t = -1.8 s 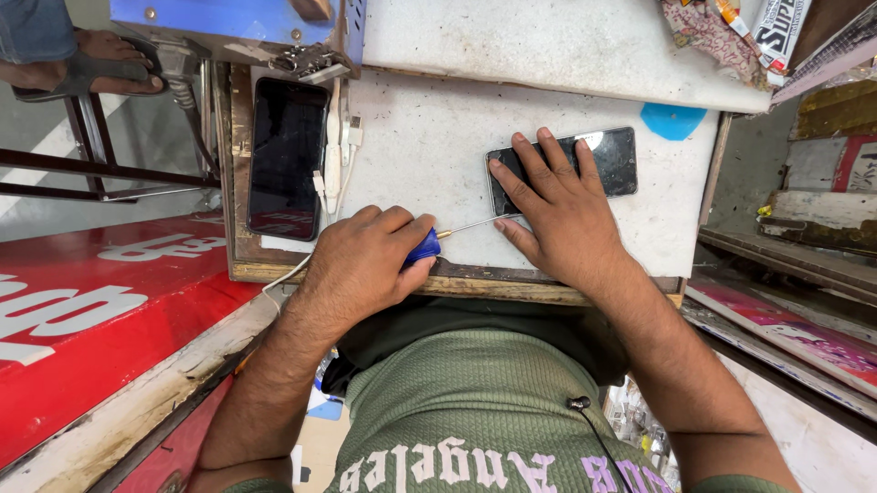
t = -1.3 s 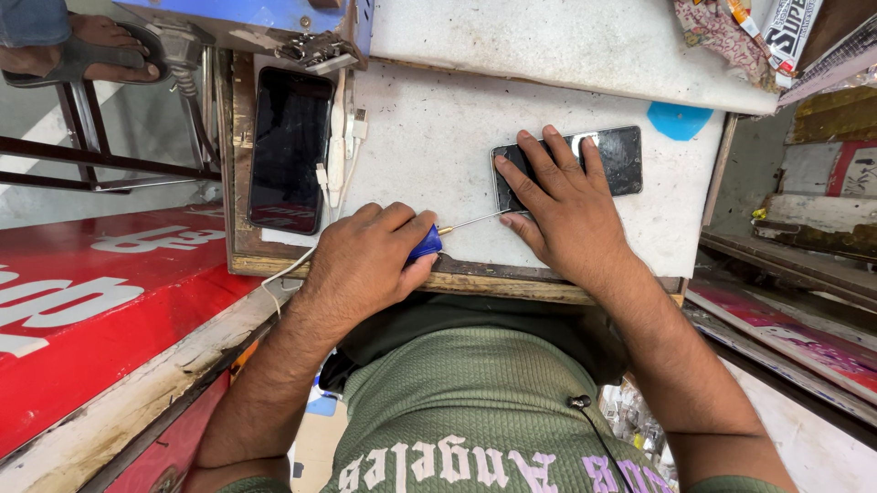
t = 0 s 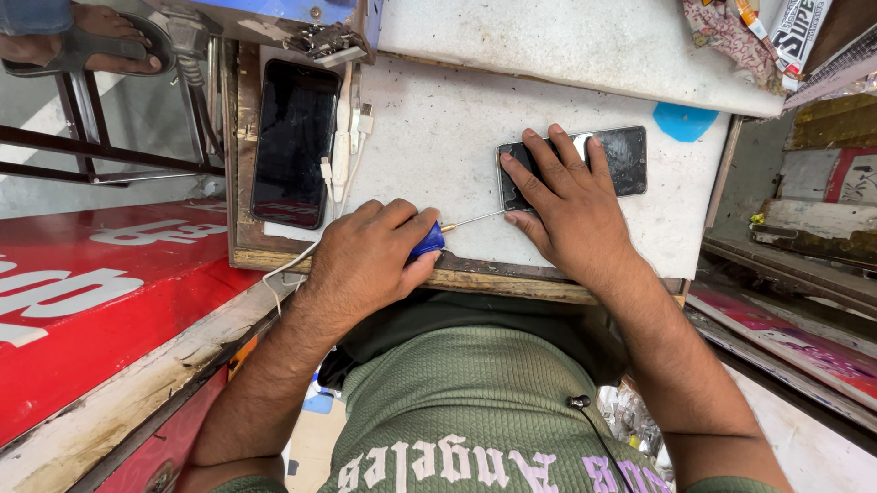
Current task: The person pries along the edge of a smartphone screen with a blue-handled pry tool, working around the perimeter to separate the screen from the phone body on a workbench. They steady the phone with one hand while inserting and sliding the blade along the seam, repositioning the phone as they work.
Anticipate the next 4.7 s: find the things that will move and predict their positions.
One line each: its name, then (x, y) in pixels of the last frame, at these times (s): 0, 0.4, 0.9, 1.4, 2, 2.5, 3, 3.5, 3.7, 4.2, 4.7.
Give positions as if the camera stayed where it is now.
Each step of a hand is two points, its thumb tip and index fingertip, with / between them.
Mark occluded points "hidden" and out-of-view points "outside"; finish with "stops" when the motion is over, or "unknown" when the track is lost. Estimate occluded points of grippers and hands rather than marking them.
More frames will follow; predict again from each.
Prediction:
blue-handled pry tool: (440, 231) (437, 231) (442, 224) (445, 213) (447, 213) (448, 218) (448, 212) (451, 202) (456, 216) (459, 294) (435, 202)
left hand: (432, 260)/(428, 212) (431, 259)/(426, 211) (436, 251)/(431, 205) (439, 240)/(433, 193) (443, 240)/(435, 192) (444, 245)/(437, 198) (446, 238)/(435, 191) (451, 228)/(438, 183) (455, 245)/(447, 197) (445, 312)/(461, 271) (433, 231)/(436, 179)
right hand: (507, 222)/(505, 159) (506, 222)/(505, 159) (508, 220)/(508, 158) (510, 218)/(508, 156) (518, 229)/(530, 165) (511, 221)/(513, 164) (511, 221)/(523, 147) (520, 203)/(525, 143) (520, 210)/(520, 168) (660, 265)/(662, 270) (615, 251)/(603, 208)

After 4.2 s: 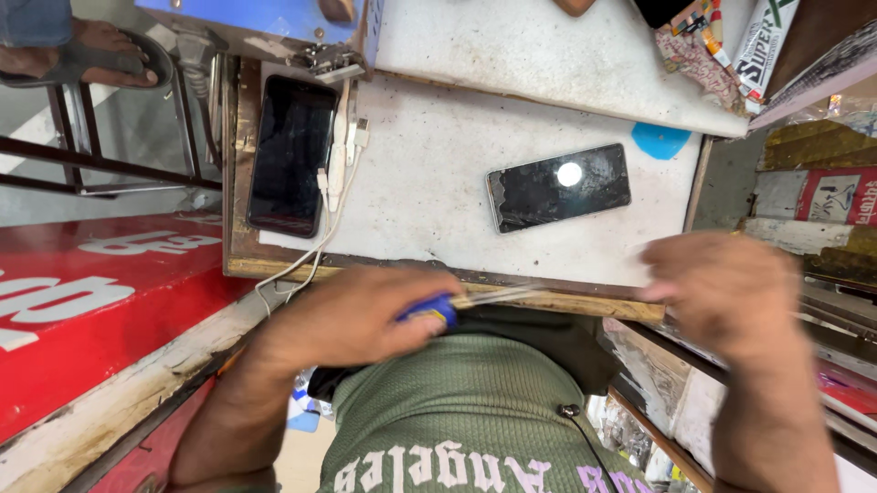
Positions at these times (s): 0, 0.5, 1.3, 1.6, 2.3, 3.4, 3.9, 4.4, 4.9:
blue-handled pry tool: (449, 305) (427, 216) (432, 239) (431, 239) (434, 233) (432, 235) (433, 232) stops
left hand: (436, 323)/(452, 284) (425, 244)/(428, 194) (423, 265)/(436, 217) (425, 264)/(436, 218) (429, 260)/(435, 213) stops
right hand: (642, 278)/(644, 283) (600, 265)/(587, 223) (492, 246)/(504, 180) stops

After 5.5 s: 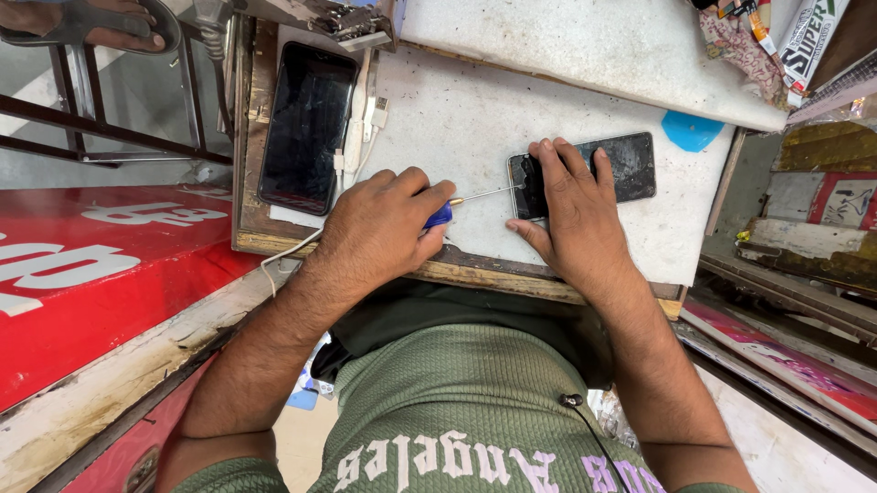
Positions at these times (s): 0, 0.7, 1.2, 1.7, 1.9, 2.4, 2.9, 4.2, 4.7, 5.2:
blue-handled pry tool: (448, 207) (450, 203) (452, 199) (453, 205) (453, 212) (455, 209) (457, 207) (418, 255) (446, 202) (439, 189)
left hand: (441, 235)/(444, 186) (442, 228)/(444, 182) (445, 224)/(447, 179) (446, 229)/(449, 183) (447, 237)/(450, 190) (448, 234)/(453, 189) (452, 229)/(453, 187) (421, 285)/(430, 238) (438, 226)/(439, 180) (436, 215)/(434, 166)
right hand: (508, 231)/(544, 146) (507, 230)/(541, 146) (508, 231)/(541, 146) (506, 231)/(540, 147) (506, 232)/(539, 148) (507, 234)/(539, 150) (506, 232)/(541, 148) (704, 237)/(704, 255) (547, 228)/(549, 184) (521, 219)/(544, 150)

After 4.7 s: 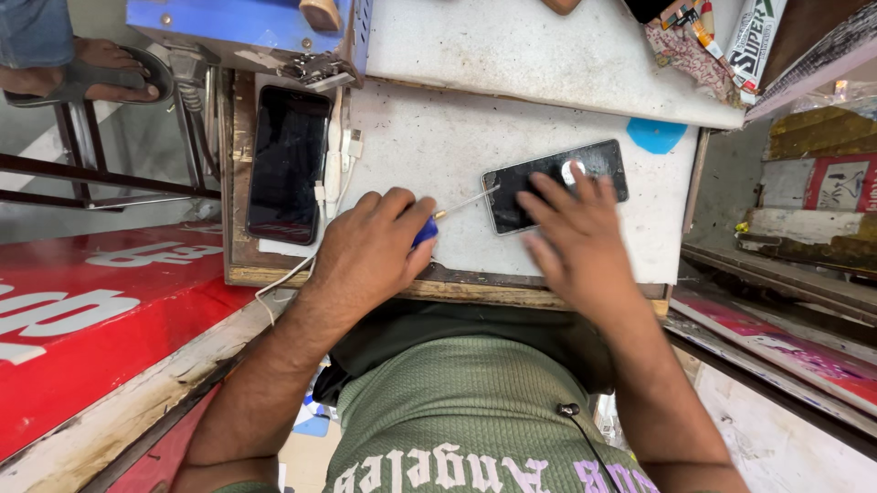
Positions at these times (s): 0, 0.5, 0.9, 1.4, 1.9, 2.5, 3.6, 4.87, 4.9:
left hand: (427, 244)/(424, 200) (425, 234)/(418, 187) (428, 259)/(431, 215) stops
right hand: (533, 238)/(531, 195) (508, 231)/(523, 163) (491, 248)/(508, 176) unknown

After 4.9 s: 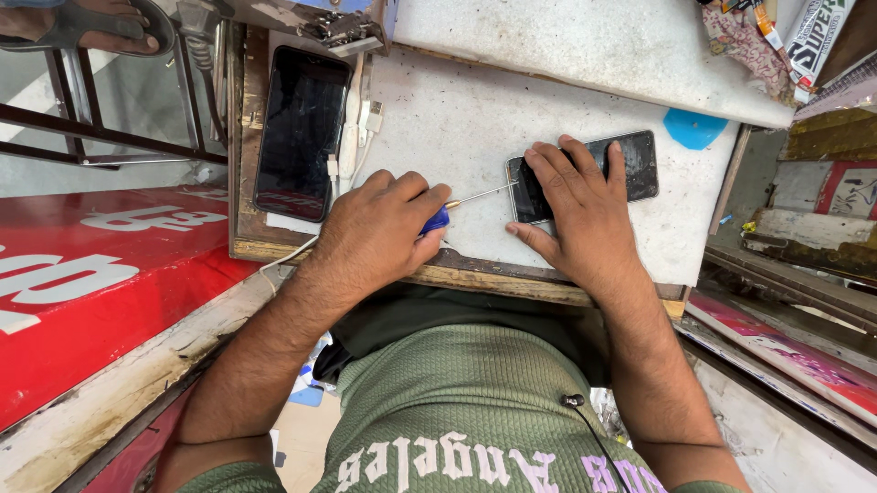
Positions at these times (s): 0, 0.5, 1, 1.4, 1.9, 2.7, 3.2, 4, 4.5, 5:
blue-handled pry tool: (444, 210) (448, 207) (448, 202) (448, 200) (449, 200) (468, 197) stops
left hand: (440, 239)/(441, 190) (442, 233)/(443, 186) (442, 228)/(443, 183) (443, 226)/(442, 182) (444, 228)/(443, 179) (469, 226)/(460, 179) stops

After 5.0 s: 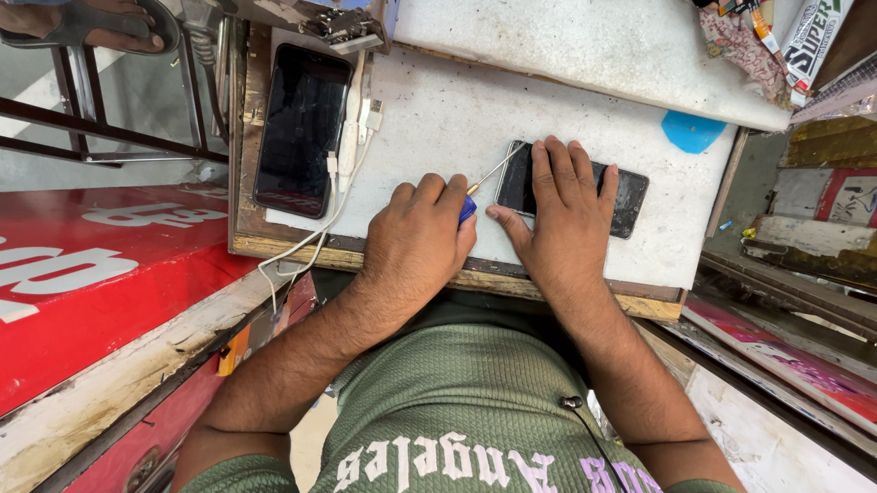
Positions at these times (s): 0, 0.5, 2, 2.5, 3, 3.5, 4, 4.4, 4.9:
blue-handled pry tool: (469, 197) (467, 196) (467, 197) (466, 194) (467, 192) (474, 311) (439, 219) (448, 203) (479, 193)
smartphone with cracked screen: (571, 189) (571, 188) (571, 189) (572, 188) (573, 188) (572, 191) (572, 191) (567, 191) (553, 189)
left hand: (469, 224)/(456, 181) (469, 223)/(456, 180) (468, 224)/(456, 180) (468, 223)/(455, 178) (470, 219)/(456, 175) (464, 333)/(486, 290) (438, 250)/(435, 199) (448, 233)/(437, 184) (481, 219)/(468, 175)
right hand: (488, 213)/(540, 150) (489, 213)/(539, 148) (489, 214)/(540, 150) (490, 212)/(541, 147) (491, 212)/(542, 147) (526, 314)/(535, 283) (713, 262)/(691, 224) (550, 230)/(559, 174) (514, 210)/(547, 153)

